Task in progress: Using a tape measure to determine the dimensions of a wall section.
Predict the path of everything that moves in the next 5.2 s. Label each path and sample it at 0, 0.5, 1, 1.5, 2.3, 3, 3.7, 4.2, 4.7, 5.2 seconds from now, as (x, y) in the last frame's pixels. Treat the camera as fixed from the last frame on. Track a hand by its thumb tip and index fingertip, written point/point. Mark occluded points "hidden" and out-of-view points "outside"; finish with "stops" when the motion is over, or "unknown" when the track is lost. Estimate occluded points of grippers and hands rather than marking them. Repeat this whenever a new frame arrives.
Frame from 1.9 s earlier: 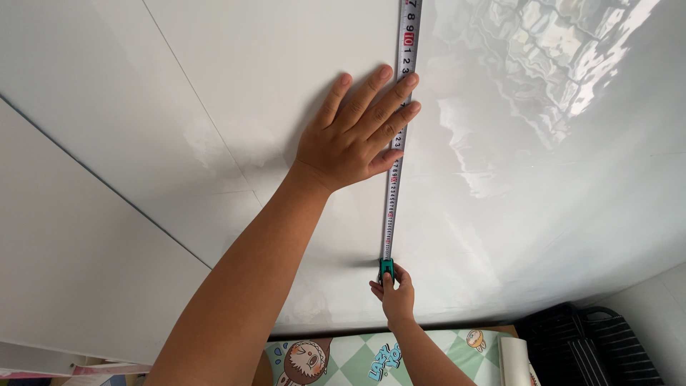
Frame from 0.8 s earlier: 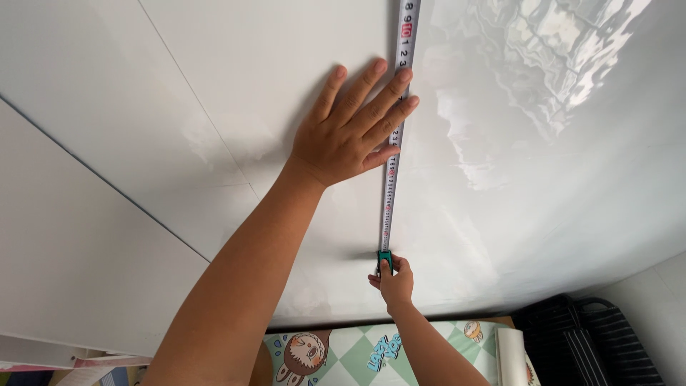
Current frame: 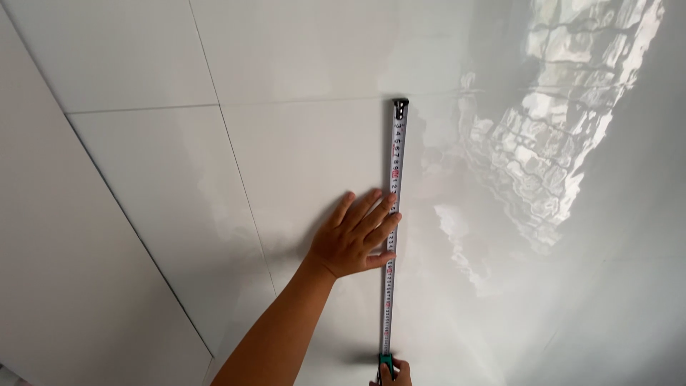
green tape measure: (385, 362) (385, 363) (391, 356) (391, 352) (398, 355) (378, 369) outside outside outside outside
left hand: (398, 251)/(401, 212) (396, 244)/(398, 209) (400, 250)/(399, 211) (403, 269)/(403, 239) (410, 273)/(410, 242) (381, 280)/(390, 248) (366, 273)/(382, 250) (367, 286)/(378, 253) (369, 286)/(378, 255) (365, 288)/(374, 261)
right hand: (384, 354)/(391, 352) (382, 362)/(391, 365) (389, 360)/(396, 358) (388, 357)/(395, 354) (382, 360)/(398, 356) (375, 379)/(391, 371) outside/(381, 379) outside outside outside

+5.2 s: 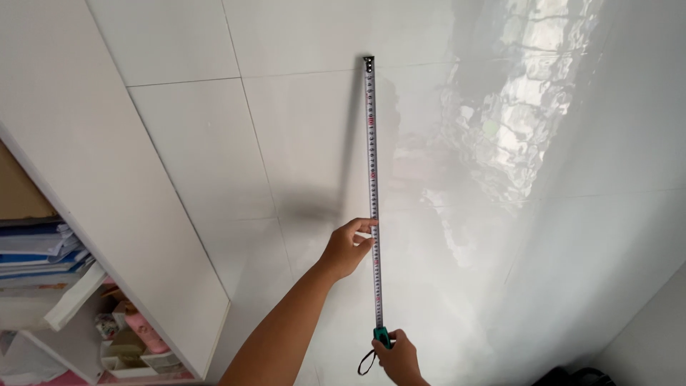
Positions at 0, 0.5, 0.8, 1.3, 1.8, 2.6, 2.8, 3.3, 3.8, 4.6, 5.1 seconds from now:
green tape measure: (382, 337) (390, 337) (388, 333) (384, 342) (390, 321) (384, 328) (382, 323) (498, 305) (558, 241) (512, 270) (498, 280)
left hand: (369, 244)/(376, 225) (383, 242)/(383, 221) (379, 237)/(378, 217) (379, 243)/(380, 224) (387, 237)/(385, 217) (385, 231)/(374, 217) (380, 223)/(376, 212) (344, 189)/(349, 190) (328, 230)/(345, 220) (302, 258)/(310, 267) (282, 262)/(292, 268)
right hand: (374, 343)/(384, 341) (381, 344)/(391, 342) (380, 341)/(388, 339) (373, 348)/(384, 347) (384, 334)/(392, 332) (375, 336)/(386, 333) (375, 330)/(384, 328) (497, 309)/(511, 298) (557, 246)/(566, 227) (512, 271)/(525, 252) (487, 278)/(501, 265)

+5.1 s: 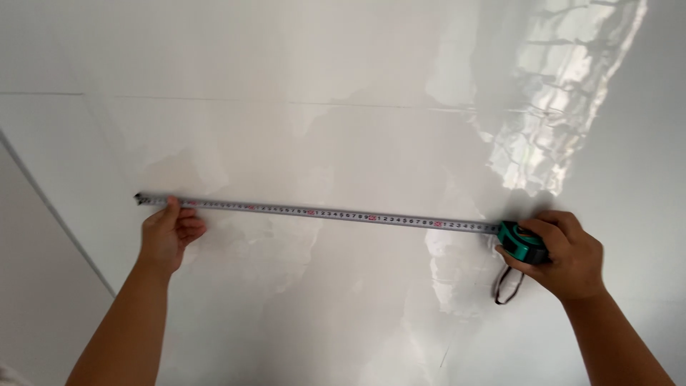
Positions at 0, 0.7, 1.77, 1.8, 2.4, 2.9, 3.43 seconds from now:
green tape measure: (523, 242) (520, 238) (576, 232) (571, 236) (599, 209) (548, 186) (399, 279)
left hand: (169, 196)/(190, 210) (160, 186)/(202, 202) (191, 205)/(229, 226) (188, 206)/(225, 227) (171, 183)/(215, 199) outside (385, 138)/(378, 56)
right hand: (503, 246)/(528, 220) (513, 244)/(538, 218) (560, 238)/(603, 209) (557, 242)/(598, 211) (578, 217)/(631, 182) (522, 193)/(561, 192) (389, 287)/(403, 296)

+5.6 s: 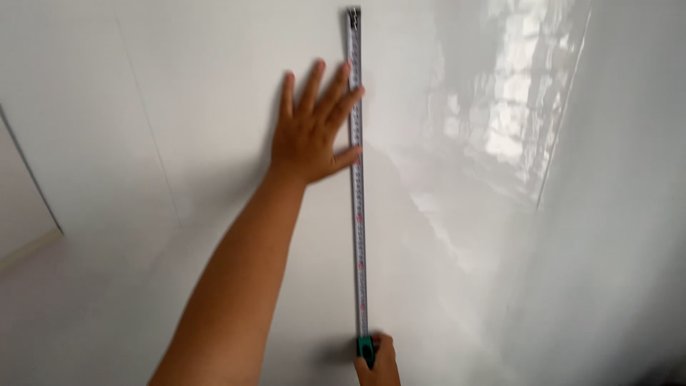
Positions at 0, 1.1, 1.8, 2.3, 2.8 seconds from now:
right hand: (359, 363)/(370, 340) (375, 342)/(379, 343) (375, 340)/(370, 357) (377, 348)/(370, 362) (376, 346)/(368, 365)

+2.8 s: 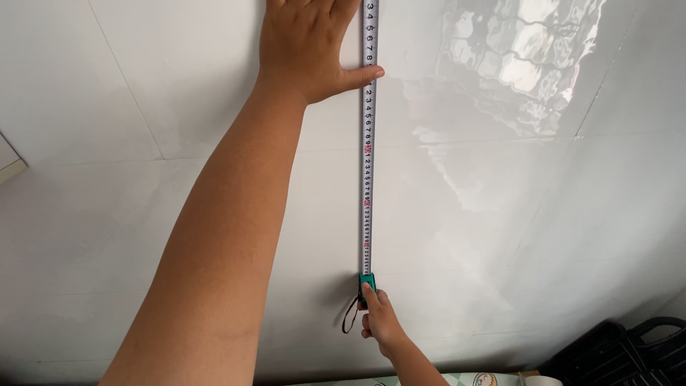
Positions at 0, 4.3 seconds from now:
left hand: (380, 68)/outside (388, 46)/outside
right hand: (369, 285)/(360, 302) (360, 273)/(360, 292)

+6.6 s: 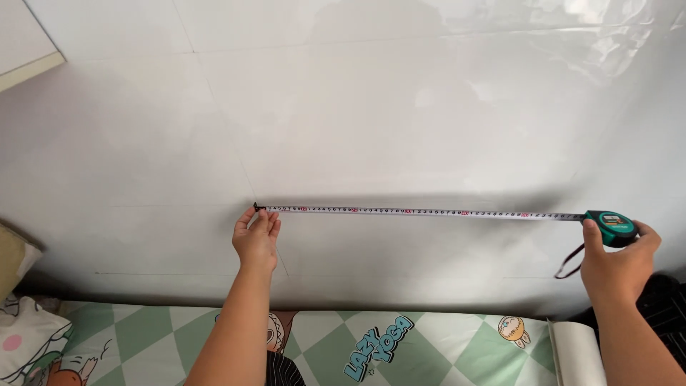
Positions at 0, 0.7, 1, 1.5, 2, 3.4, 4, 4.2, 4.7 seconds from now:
green tape measure: (610, 227) (612, 221) (607, 215) (605, 213) (608, 212) (563, 256) stops
left hand: (262, 213)/(255, 210) (261, 211)/(255, 208) (253, 209)/(249, 208) (250, 207)/(246, 209) (252, 209)/(246, 208) (227, 226)/(238, 219) stops
right hand: (591, 226)/(638, 227) (590, 220)/(645, 221) (582, 213)/(637, 214) (578, 212)/(634, 212) (583, 213)/(629, 209) (538, 252)/(564, 258) (555, 263)/(562, 255) (554, 265)/(562, 256) (556, 268)/(556, 255)

